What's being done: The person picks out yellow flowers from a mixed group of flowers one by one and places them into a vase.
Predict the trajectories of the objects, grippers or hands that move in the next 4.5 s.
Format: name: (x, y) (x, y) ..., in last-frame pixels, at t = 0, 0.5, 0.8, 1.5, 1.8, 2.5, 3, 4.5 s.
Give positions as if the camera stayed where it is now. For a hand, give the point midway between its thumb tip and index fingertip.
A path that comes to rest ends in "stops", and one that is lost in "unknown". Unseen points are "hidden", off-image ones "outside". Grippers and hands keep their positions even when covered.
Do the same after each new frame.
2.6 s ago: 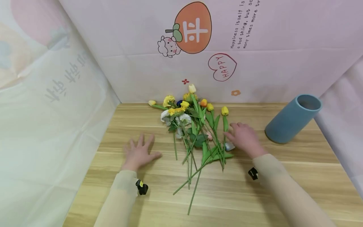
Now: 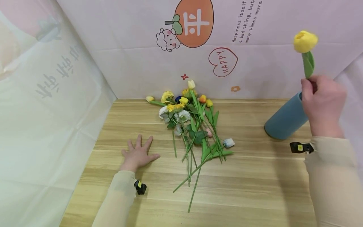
yellow tulip: (308, 63) (311, 79) (314, 81) stops
yellow tulip: (214, 119) (214, 119) (214, 119) (214, 119) (214, 119) (226, 101) (230, 90) (281, 77)
right hand: (312, 78) (311, 91) (278, 95) (222, 128) (220, 132) (230, 113) (242, 102) (299, 84)

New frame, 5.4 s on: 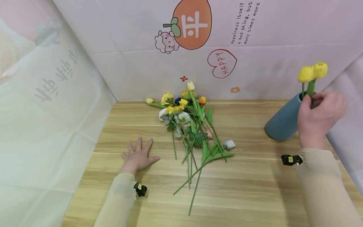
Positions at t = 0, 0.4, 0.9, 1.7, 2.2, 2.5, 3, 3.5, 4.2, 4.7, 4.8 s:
pink tulip: (209, 118) (209, 118) (209, 118) (209, 118) (209, 118) (210, 118) (217, 117) (222, 116) stops
right hand: (320, 95) (301, 95) (257, 99) (225, 123) (217, 129) (217, 131) (221, 131) (225, 131) (214, 130) (215, 131) (217, 130)

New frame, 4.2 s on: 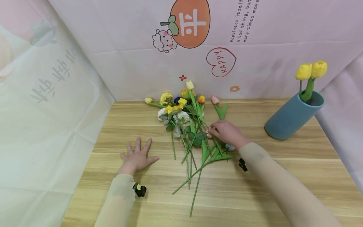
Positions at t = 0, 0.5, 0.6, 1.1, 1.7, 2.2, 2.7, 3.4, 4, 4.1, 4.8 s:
yellow tulip: (195, 115) (196, 115) (197, 114) (208, 111) (222, 104) (231, 94) (241, 79) (322, 56) (301, 79) (299, 85) (299, 85)
right hand: (213, 130) (215, 130) (216, 129) (229, 124) (251, 107) (264, 92) (279, 83) (315, 88) (322, 97) (316, 98) (223, 114)

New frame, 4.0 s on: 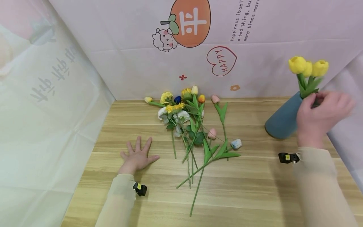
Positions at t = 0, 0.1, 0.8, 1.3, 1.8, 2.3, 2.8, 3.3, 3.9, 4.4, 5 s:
pale cream tulip: (196, 105) (196, 105) (196, 105) (196, 105) (195, 106) (211, 100) (228, 82) (231, 76) (226, 94) (247, 85) (286, 66)
right hand: (323, 96) (317, 97) (224, 113) (207, 125) (203, 124) (215, 115) (226, 99) (236, 94) (247, 92) (273, 86) (303, 81)

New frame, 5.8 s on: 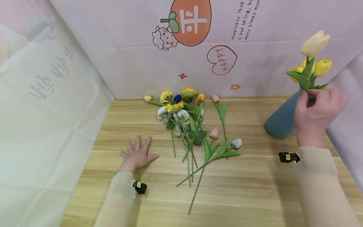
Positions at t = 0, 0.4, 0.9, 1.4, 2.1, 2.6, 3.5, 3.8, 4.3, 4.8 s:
pale cream tulip: (308, 66) (307, 75) (309, 78) stops
yellow sunflower: (175, 108) (175, 108) (175, 108) (175, 108) (175, 108) (175, 108) (175, 108) (176, 108) (175, 102) (178, 91)
right hand: (315, 90) (318, 96) (291, 107) (255, 103) (200, 125) (187, 135) (188, 136) (189, 135) (192, 127) (195, 116)

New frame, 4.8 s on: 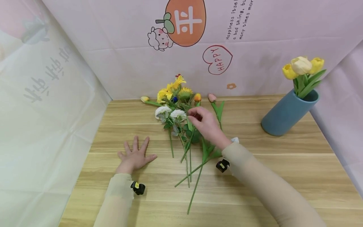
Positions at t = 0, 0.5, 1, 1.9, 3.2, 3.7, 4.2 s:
yellow sunflower: (174, 91) (178, 93) (187, 104) (239, 85) (318, 94) stops
right hand: (192, 116) (204, 106) (224, 100) (282, 86) (328, 94) (266, 112) (220, 125)

